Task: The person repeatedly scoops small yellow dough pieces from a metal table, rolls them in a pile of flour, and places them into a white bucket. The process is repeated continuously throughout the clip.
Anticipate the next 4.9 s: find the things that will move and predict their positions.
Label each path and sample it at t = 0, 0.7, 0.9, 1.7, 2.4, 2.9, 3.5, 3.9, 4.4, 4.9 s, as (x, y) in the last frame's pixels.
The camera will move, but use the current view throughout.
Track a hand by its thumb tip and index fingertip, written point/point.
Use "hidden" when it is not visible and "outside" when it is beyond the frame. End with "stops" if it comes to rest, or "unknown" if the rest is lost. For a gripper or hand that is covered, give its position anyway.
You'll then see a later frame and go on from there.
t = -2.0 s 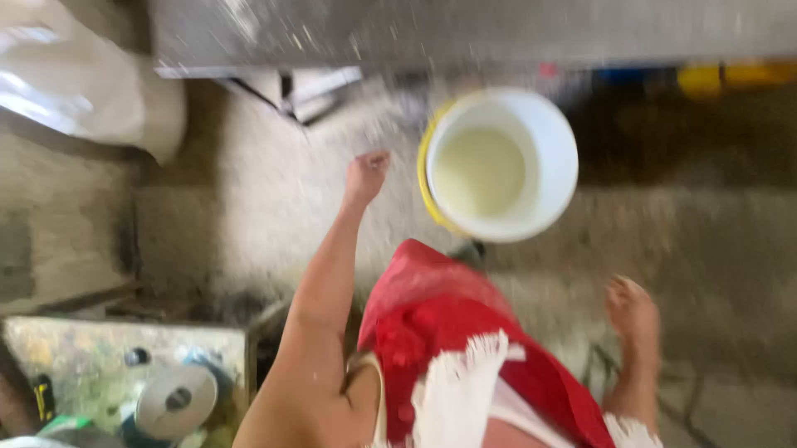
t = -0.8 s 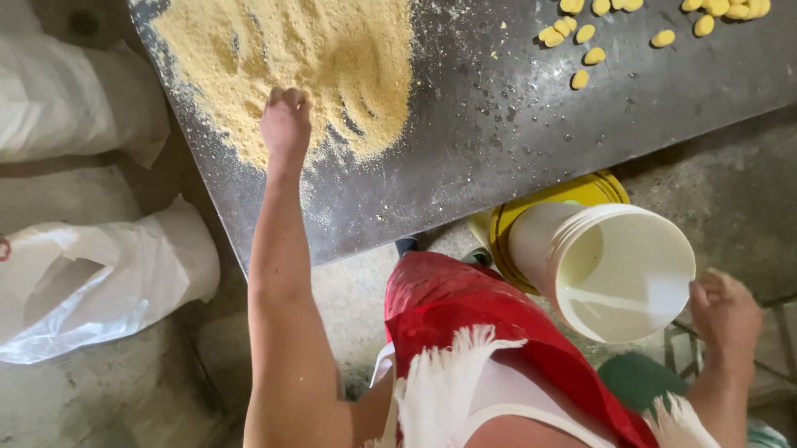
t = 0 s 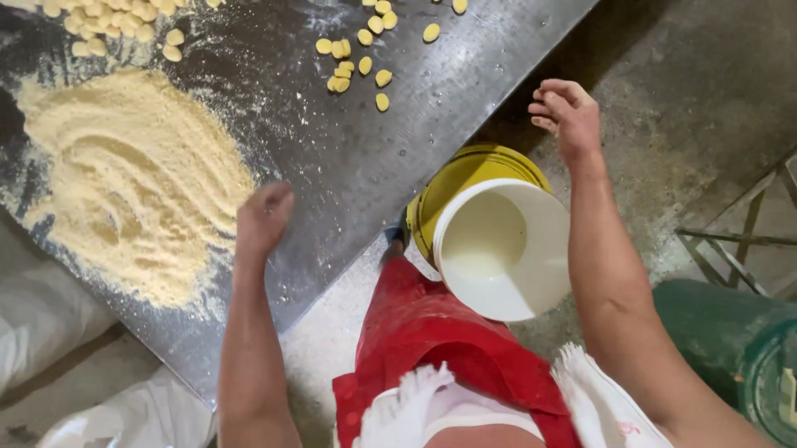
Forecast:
handful of yellow dough pieces: hidden outside (398, 8) (321, 57) (391, 189) (493, 230) (513, 235) stops
left hand: (288, 198)/(284, 187) outside outside (324, 58)/(321, 16) (392, 198)/(389, 167) (483, 233)/(482, 211) (491, 201)/(493, 186) (443, 179)/(441, 166) (423, 311)/(447, 299) (576, 405)/(575, 395)
right hand: (551, 95)/(549, 86) (548, 29)/(532, 35) outside (345, 42)/(339, 36) (409, 177)/(400, 167) (496, 224)/(498, 216) (627, 217)/(624, 211) (622, 207)/(621, 212) (681, 415)/(636, 397) (668, 411)/(666, 402)

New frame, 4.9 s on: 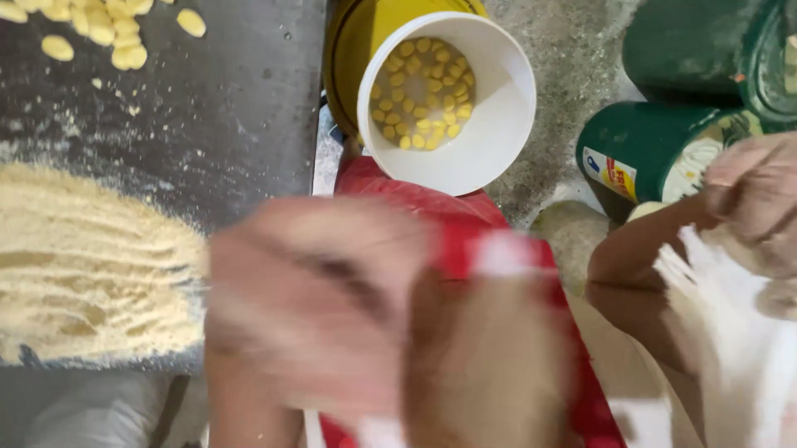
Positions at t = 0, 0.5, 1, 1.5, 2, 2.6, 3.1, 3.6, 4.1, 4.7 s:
handful of yellow dough pieces: (106, 22) (106, 22) (106, 22) (106, 22) (176, 1) (495, 109) (507, 112) hidden hidden hidden
handful of yellow dough pieces: hidden hidden hidden hidden hidden (239, 61) (239, 61) (239, 61) (233, 67) (436, 105)
left hand: (421, 429)/(421, 405) (546, 372)/(539, 356) (342, 214)/(340, 177) (165, 59)/(98, 52) (211, 22)/outside (502, 125)/(475, 63) (493, 109)/(495, 87) (260, 116)/(200, 91) (228, 81)/(210, 44) (420, 99)/(428, 79)
right hand: (693, 258)/(688, 243) (643, 287)/(610, 273) (535, 97)/(518, 81) outside outside (501, 91)/(490, 76) (526, 77)/(518, 60) (348, 78)/(341, 50) (236, 49)/(225, 39) (468, 107)/(457, 93)

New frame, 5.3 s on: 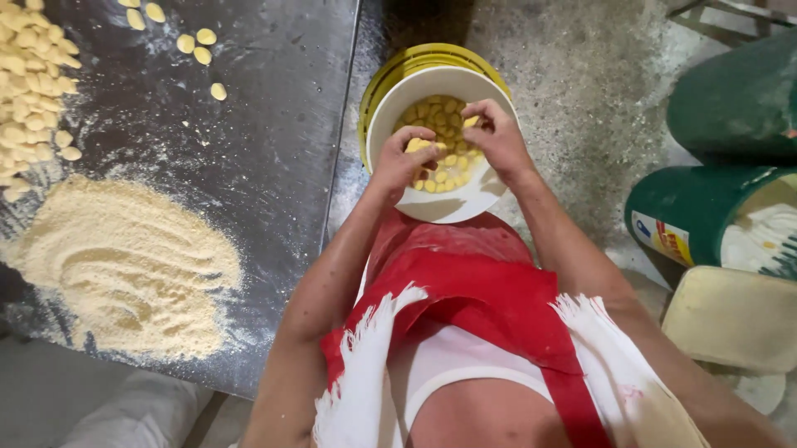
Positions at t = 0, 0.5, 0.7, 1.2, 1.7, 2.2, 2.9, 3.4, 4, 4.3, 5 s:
handful of yellow dough pieces: (438, 139) (431, 140) (444, 142) (438, 148) (436, 145) (429, 151) (443, 166) (461, 154) hidden hidden hidden
handful of yellow dough pieces: hidden hidden hidden hidden hidden hidden hidden hidden (167, 15) (168, 52) (329, 144)
left hand: (438, 150)/(434, 137) (426, 147)/(427, 137) (426, 155)/(432, 143) (435, 147)/(438, 139) (426, 149)/(425, 142) (429, 153)/(426, 138) (426, 141)/(422, 132) (441, 164)/(448, 148) (122, 13)/outside (176, 63)/(149, 31) (331, 164)/(322, 121)
right hand: (460, 139)/(459, 117) (449, 148)/(441, 126) (465, 136)/(458, 119) (443, 154)/(443, 138) (462, 145)/(466, 127) (435, 157)/(430, 141) (456, 169)/(455, 155) (484, 153)/(483, 148) (266, 3)/outside (181, 57)/(164, 19) (343, 154)/(340, 125)

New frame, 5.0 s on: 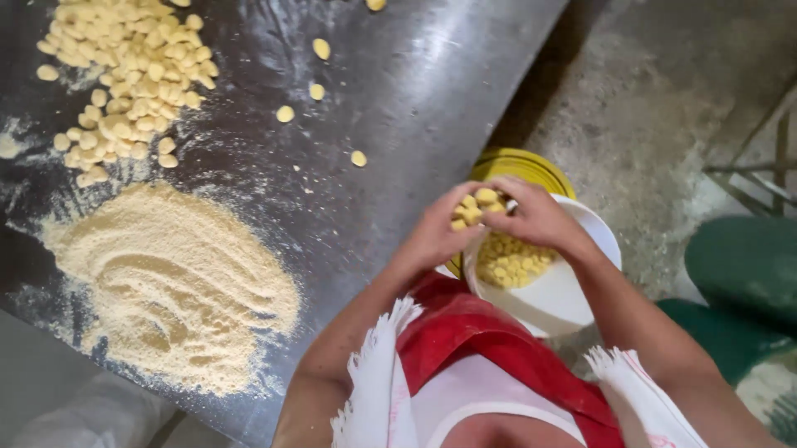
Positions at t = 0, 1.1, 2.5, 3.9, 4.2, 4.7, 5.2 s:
handful of yellow dough pieces: (477, 208) (519, 223) hidden hidden hidden hidden hidden
handful of yellow dough pieces: (319, 100) (319, 100) (273, 116) (306, 119) (422, 192) (506, 224) hidden
left hand: (480, 227)/(480, 187) (503, 223)/(500, 203) (288, 149)/(266, 125) (315, 125)/(310, 104) (420, 196)/(417, 174) (499, 227)/(501, 215) (466, 183)/(468, 172)
right hand: (487, 220)/(486, 193) (545, 243)/(544, 228) (320, 102)/(319, 71) (319, 111)/(314, 100) (430, 210)/(427, 183) (511, 226)/(508, 210) (525, 183)/(522, 172)

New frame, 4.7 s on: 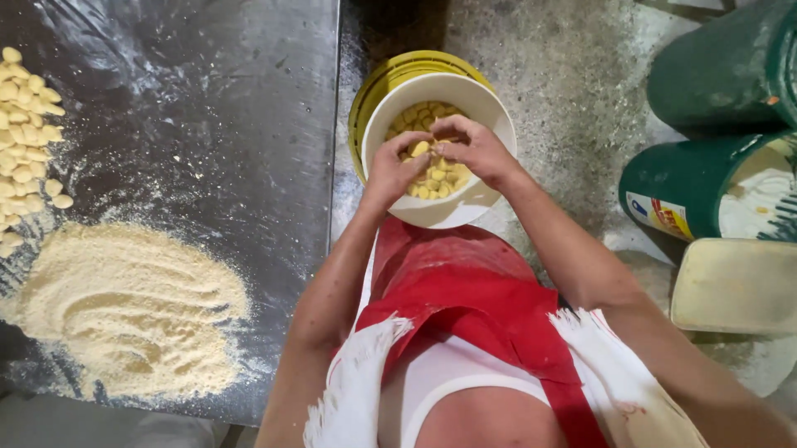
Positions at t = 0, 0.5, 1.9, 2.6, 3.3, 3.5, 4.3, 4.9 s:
handful of yellow dough pieces: hidden hidden (157, 92) (454, 143) (459, 157) (460, 154) hidden hidden
left hand: (428, 155)/(428, 140) (379, 116)/(378, 102) (192, 95)/(155, 48) (440, 151)/(439, 133) (443, 160)/(440, 148) (462, 165)/(460, 148) (465, 195)/(461, 171) (467, 193)/(468, 171)
right hand: (440, 150)/(434, 133) (440, 94)/(434, 82) (176, 62)/(172, 68) (468, 141)/(467, 126) (469, 163)/(467, 151) (474, 156)/(471, 144) (487, 181)/(489, 181) (468, 171)/(470, 184)

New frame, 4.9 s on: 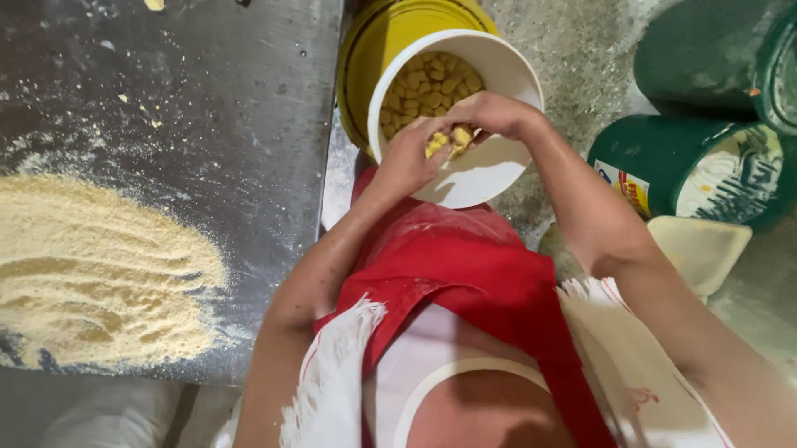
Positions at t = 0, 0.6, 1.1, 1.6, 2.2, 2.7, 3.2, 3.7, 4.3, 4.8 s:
handful of yellow dough pieces: (448, 141) (429, 139) (424, 130) (425, 138) (400, 112) (395, 116) (371, 129) (373, 118) hidden hidden
handful of yellow dough pieces: hidden hidden hidden hidden hidden (443, 94) (424, 127) (425, 121) hidden hidden
left hand: (449, 149)/(453, 121) (407, 135)/(415, 111) (394, 136)/(401, 112) (416, 138)/(425, 115) (415, 110)/(413, 91) (386, 123)/(395, 90) (364, 136)/(371, 103) (386, 119)/(380, 95) (281, 114)/(265, 86) (137, 7)/outside
right hand: (450, 116)/(450, 131) (484, 108)/(447, 121) (458, 123)/(452, 101) (447, 137)/(440, 104) (475, 88)/(472, 65) (445, 58)/(441, 50) (412, 102)/(409, 114) (432, 97)/(417, 79) (468, 138)/(472, 138) (430, 163)/(425, 145)

